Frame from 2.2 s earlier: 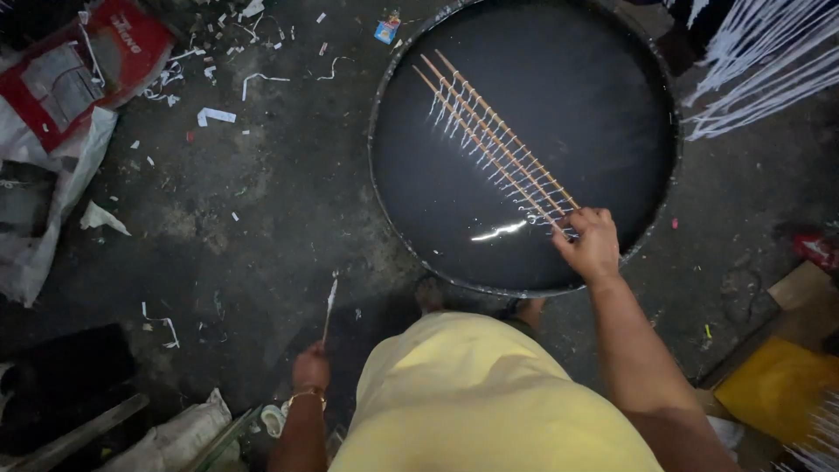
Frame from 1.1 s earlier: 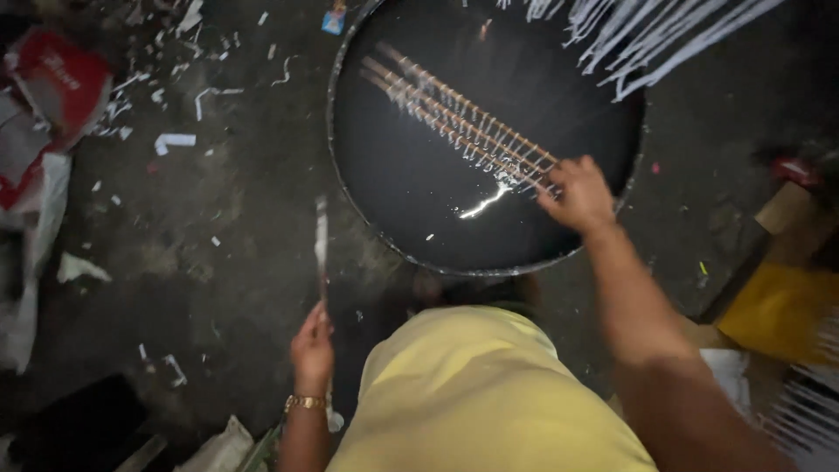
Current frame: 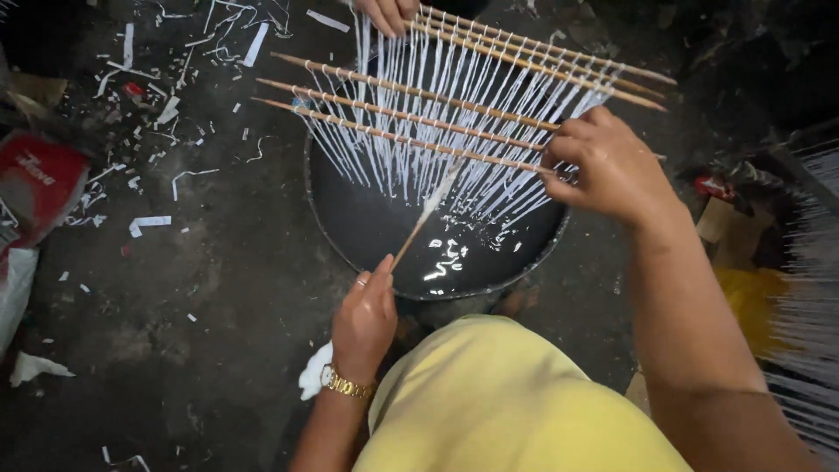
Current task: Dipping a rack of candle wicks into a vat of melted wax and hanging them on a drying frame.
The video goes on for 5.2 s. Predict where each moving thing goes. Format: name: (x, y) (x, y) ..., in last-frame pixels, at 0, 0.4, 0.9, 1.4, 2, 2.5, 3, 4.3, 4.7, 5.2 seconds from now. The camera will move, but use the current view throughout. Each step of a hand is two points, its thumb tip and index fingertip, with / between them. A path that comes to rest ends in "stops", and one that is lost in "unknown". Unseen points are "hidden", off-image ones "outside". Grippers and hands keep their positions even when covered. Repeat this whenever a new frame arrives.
bunch of three wooden rods with straight white wicks: (419, 118) (414, 111) (413, 105) (405, 100) (409, 80) (402, 72) (400, 55) (410, 36) (406, 40) (414, 43)
wax-coated wooden stick: (425, 216) (411, 231) (423, 222) (442, 194) (439, 264) (532, 237) (531, 232) (466, 266) (521, 225) (510, 240)
left hand: (387, 283)/(391, 257) (370, 309)/(372, 280) (378, 301)/(378, 273) (401, 250)/(403, 227) (398, 298)/(402, 304) (468, 281)/(481, 255) (464, 280)/(482, 255) (420, 302)/(423, 307) (446, 284)/(462, 257) (454, 279)/(462, 264)
right hand: (542, 184)/(559, 173) (566, 177)/(566, 167) (569, 177)/(571, 171) (578, 175)/(582, 168) (603, 173)/(632, 158) (589, 171)/(601, 162) (592, 160)/(602, 153) (604, 149)/(615, 142) (605, 154)/(620, 146) (608, 153)/(622, 145)

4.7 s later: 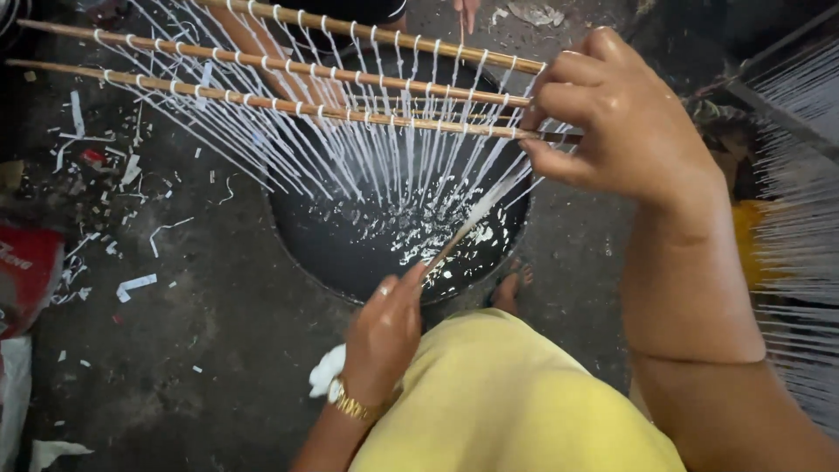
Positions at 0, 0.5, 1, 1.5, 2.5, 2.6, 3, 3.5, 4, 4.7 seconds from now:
bunch of three wooden rods with straight white wicks: (302, 71) (307, 73) (313, 61) (287, 65) (313, 43) (308, 40) (308, 42) (293, 64) (301, 56) (347, 97)
wax-coated wooden stick: (472, 220) (474, 234) (457, 269) (457, 203) (459, 243) (462, 235) (439, 264) (447, 219) (444, 243) (375, 231)
left hand: (412, 293)/(421, 265) (427, 284)/(433, 267) (407, 319)/(412, 302) (409, 278)/(410, 249) (409, 308)/(413, 280) (411, 297)/(419, 269) (393, 315)/(403, 308) (388, 296)/(395, 266) (397, 298)/(402, 283) (345, 322)/(343, 293)
right hand: (526, 140)/(537, 129) (526, 138)/(537, 129) (531, 130)/(541, 122) (517, 137)/(530, 129) (550, 117)/(551, 116) (550, 119)/(553, 114) (545, 120)/(546, 114) (536, 139)/(548, 126) (549, 135)/(555, 120) (537, 164)/(546, 149)

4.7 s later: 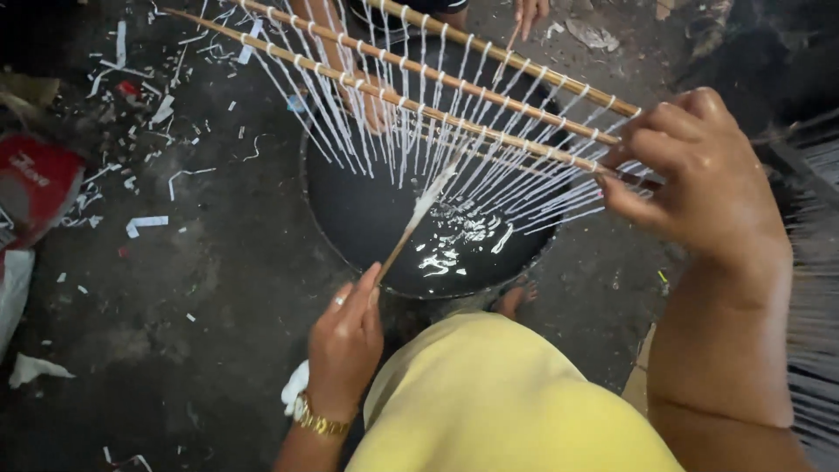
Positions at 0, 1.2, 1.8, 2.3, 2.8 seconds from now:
bunch of three wooden rods with straight white wicks: (426, 75) (475, 79) (502, 87) (503, 79) (537, 68)
wax-coated wooden stick: (419, 214) (398, 236) (410, 239) (384, 204) (389, 247)
left hand: (373, 297)/(377, 267) (350, 319)/(354, 294) (374, 292)/(381, 278) (339, 304)/(340, 270) (359, 303)/(362, 301)
right hand: (601, 178)/(614, 165) (627, 172)/(650, 170) (625, 172)/(642, 160) (636, 174)/(650, 156) (679, 172)/(683, 145)

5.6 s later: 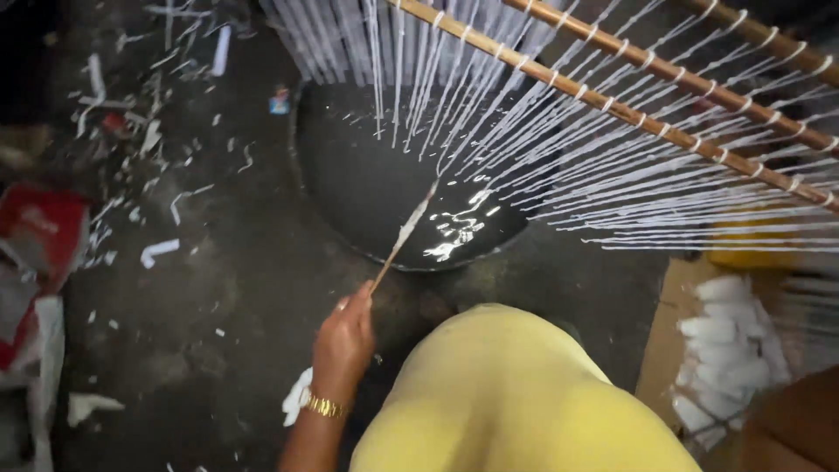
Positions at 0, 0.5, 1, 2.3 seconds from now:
wax-coated wooden stick: (406, 231) (566, 270) (626, 319) hidden
left hand: (365, 304)/(370, 282) (509, 310)/(518, 292) (588, 334)/(582, 328) unknown

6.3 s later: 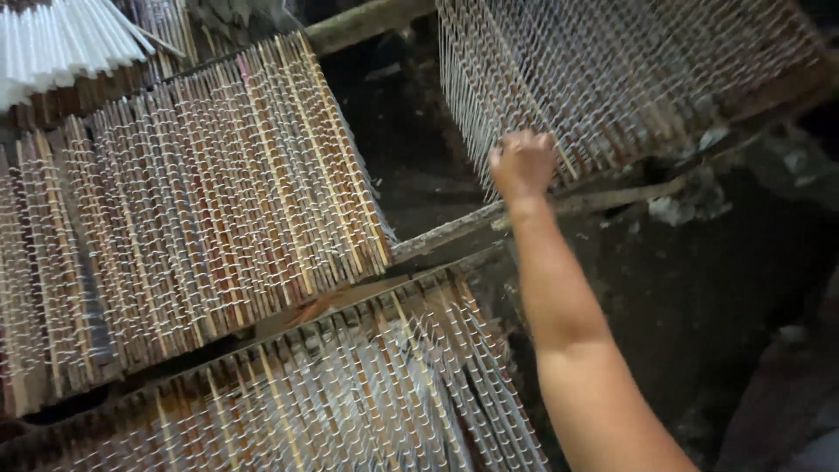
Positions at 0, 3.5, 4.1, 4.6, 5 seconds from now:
bunch of three wooden rods with wavy white wicks: (509, 76) (465, 300) outside outside outside
right hand: (490, 153)/(501, 153) (663, 314)/(683, 265) outside outside outside

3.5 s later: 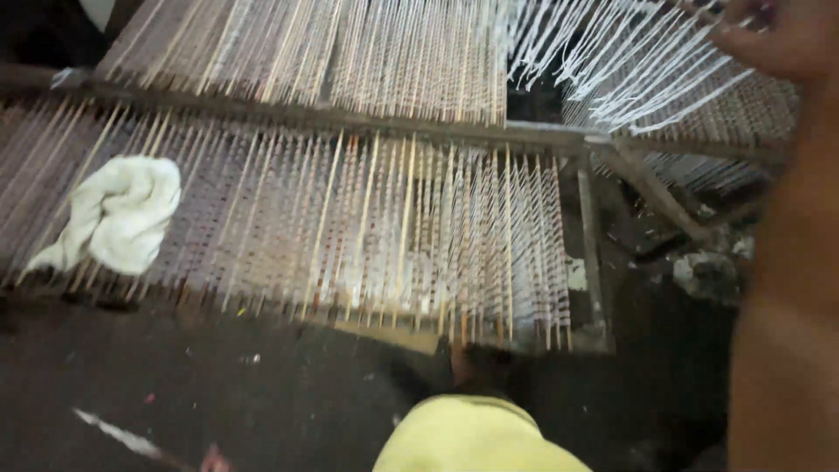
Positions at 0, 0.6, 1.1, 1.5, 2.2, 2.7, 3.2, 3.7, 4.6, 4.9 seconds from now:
wax-coated wooden stick: hidden (313, 338) (321, 304) (338, 301) (416, 311) (381, 312) (354, 317) (382, 315) (443, 312) (495, 292)
bunch of three wooden rods with wavy white wicks: (629, 33) (501, 204) (436, 304) (413, 321) (413, 336) (412, 336) (402, 334) (389, 350) (360, 350) (343, 354)
right hand: (712, 34)/(725, 21) (686, 272)/(691, 266) (608, 307)/(608, 294) (579, 307)/(575, 291) (582, 321)/(578, 308) (584, 320)/(579, 309) (585, 324)/(567, 302) (574, 333)/(557, 314) (534, 305)/(524, 292) (517, 285)/(510, 280)

